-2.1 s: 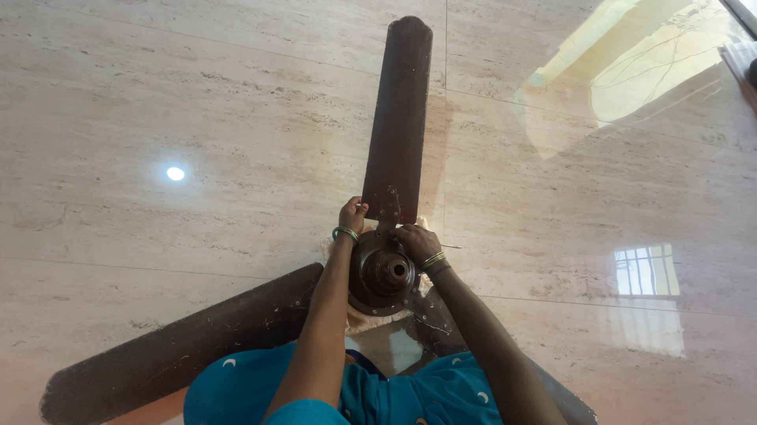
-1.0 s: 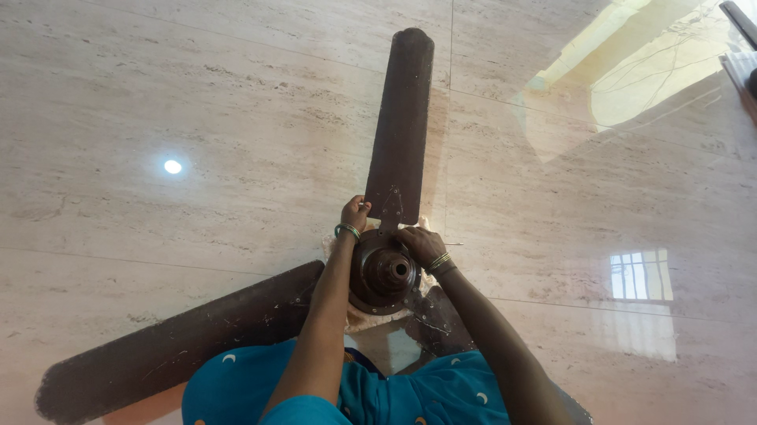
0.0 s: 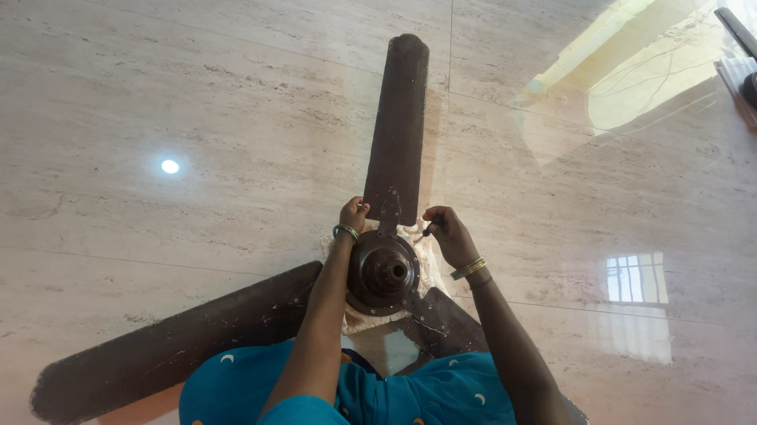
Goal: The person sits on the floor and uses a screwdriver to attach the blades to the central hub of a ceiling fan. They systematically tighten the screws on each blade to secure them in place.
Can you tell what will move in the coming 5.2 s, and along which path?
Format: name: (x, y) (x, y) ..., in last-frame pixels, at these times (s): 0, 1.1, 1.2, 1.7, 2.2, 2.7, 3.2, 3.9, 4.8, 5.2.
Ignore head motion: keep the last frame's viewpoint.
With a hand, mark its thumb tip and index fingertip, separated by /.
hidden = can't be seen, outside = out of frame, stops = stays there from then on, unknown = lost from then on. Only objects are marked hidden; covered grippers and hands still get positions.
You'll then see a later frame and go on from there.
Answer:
black-handled screwdriver: (428, 230) (417, 239) (417, 238) (409, 239) stops
right hand: (432, 227)/(431, 215) (415, 243)/(425, 231) (415, 243)/(425, 231) (417, 246)/(411, 229) (404, 244)/(410, 236) (410, 240)/(415, 230) (408, 245)/(411, 234) (410, 243)/(411, 236) (411, 247)/(414, 234) (417, 242)/(410, 230)

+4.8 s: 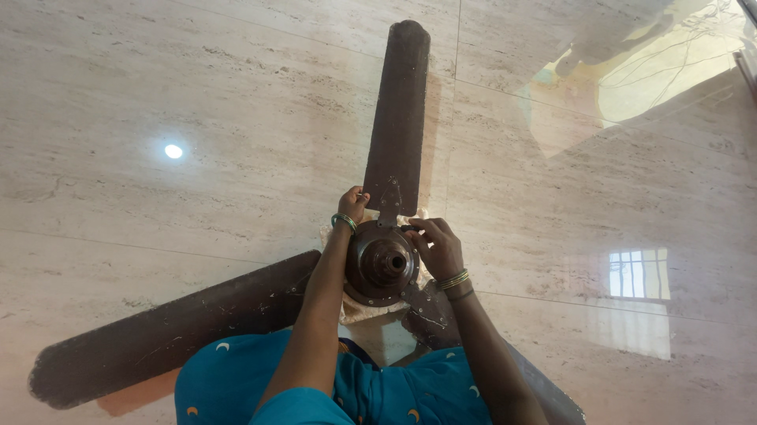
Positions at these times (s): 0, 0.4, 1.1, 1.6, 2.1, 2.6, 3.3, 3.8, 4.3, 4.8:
black-handled screwdriver: (408, 228) (406, 227) (407, 228) (409, 227) (409, 227) (409, 229) (504, 174) (504, 174) (504, 174) (522, 160)
right hand: (410, 235)/(412, 222) (415, 230)/(409, 218) (407, 234)/(416, 224) (412, 231)/(418, 223) (417, 232)/(418, 224) (419, 234)/(414, 220) (419, 216)/(427, 219) (441, 211)/(459, 187) (507, 189)/(530, 165) (519, 189)/(516, 172)

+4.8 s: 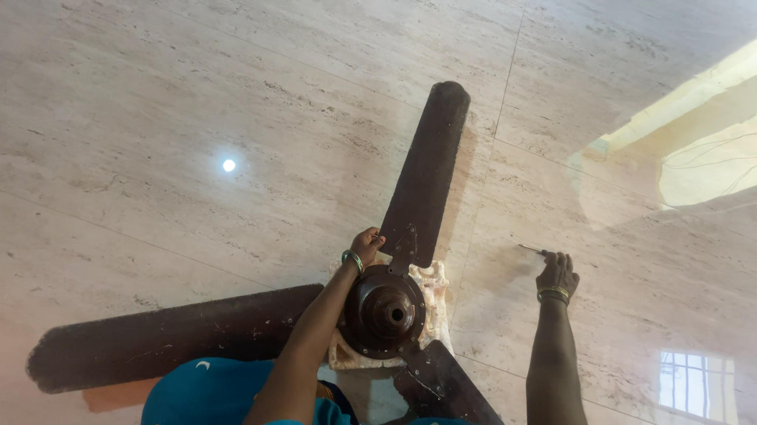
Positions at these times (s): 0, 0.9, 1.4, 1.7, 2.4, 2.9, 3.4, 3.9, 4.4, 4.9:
black-handled screwdriver: (539, 251) (461, 321) (406, 321) (399, 314) (393, 311) (390, 311) (387, 298) stops
right hand: (548, 266)/(547, 247) (479, 300)/(482, 295) (444, 284)/(442, 276) (438, 287)/(432, 278) (437, 289)/(427, 282) (427, 289)/(420, 280) (404, 273)/(423, 271) (415, 284)/(418, 279) (414, 275)/(422, 280) (413, 286)/(416, 289)

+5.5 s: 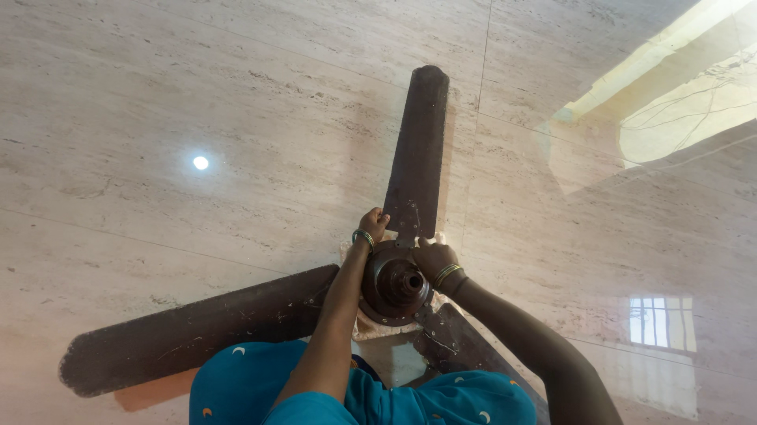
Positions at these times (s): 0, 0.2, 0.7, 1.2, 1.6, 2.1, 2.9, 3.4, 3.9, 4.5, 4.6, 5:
black-handled screwdriver: (415, 246) hidden hidden hidden hidden (432, 239) (513, 251) (508, 252) (503, 253) (493, 251) (480, 252) (469, 253)
left hand: (391, 212)/(387, 210) (390, 212)/(387, 211) (389, 213)/(385, 213) (369, 203)/(369, 196) (387, 218)/(393, 216) (379, 220)/(386, 224) (393, 230)/(397, 227) (390, 229)/(397, 229) (392, 227)/(393, 227) stops
right hand: (420, 257)/(423, 255) (417, 252)/(419, 251) (415, 243)/(424, 239) (418, 242)/(428, 242) (419, 243)/(426, 240) (435, 237)/(431, 238) (526, 250)/(512, 241) (519, 251)/(509, 244) (515, 252)/(503, 243) (499, 253)/(491, 242) (485, 257)/(481, 242) (468, 262)/(469, 249)

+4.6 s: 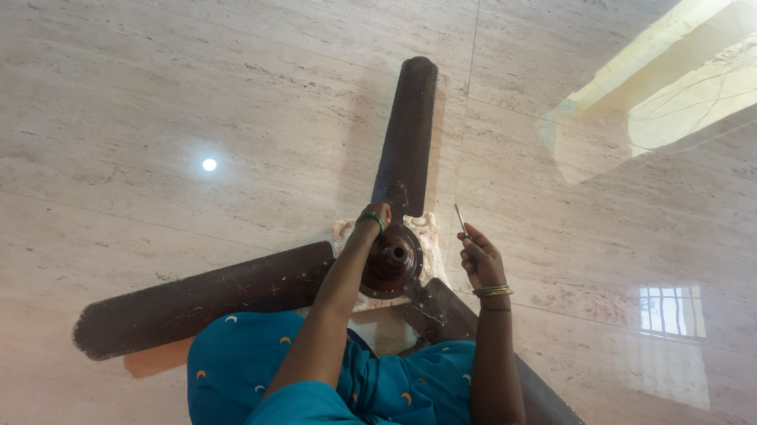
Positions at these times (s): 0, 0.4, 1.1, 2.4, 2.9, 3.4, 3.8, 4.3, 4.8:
black-handled screwdriver: (465, 236) (455, 238) (419, 221) (401, 223) stops
right hand: (468, 240)/(466, 227) (453, 247)/(455, 234) (418, 226)/(419, 219) (405, 225)/(407, 221) (399, 222)/(406, 215) (393, 217)/(406, 213) (408, 223)/(405, 217) (399, 218)/(406, 215) (396, 213)/(410, 214)

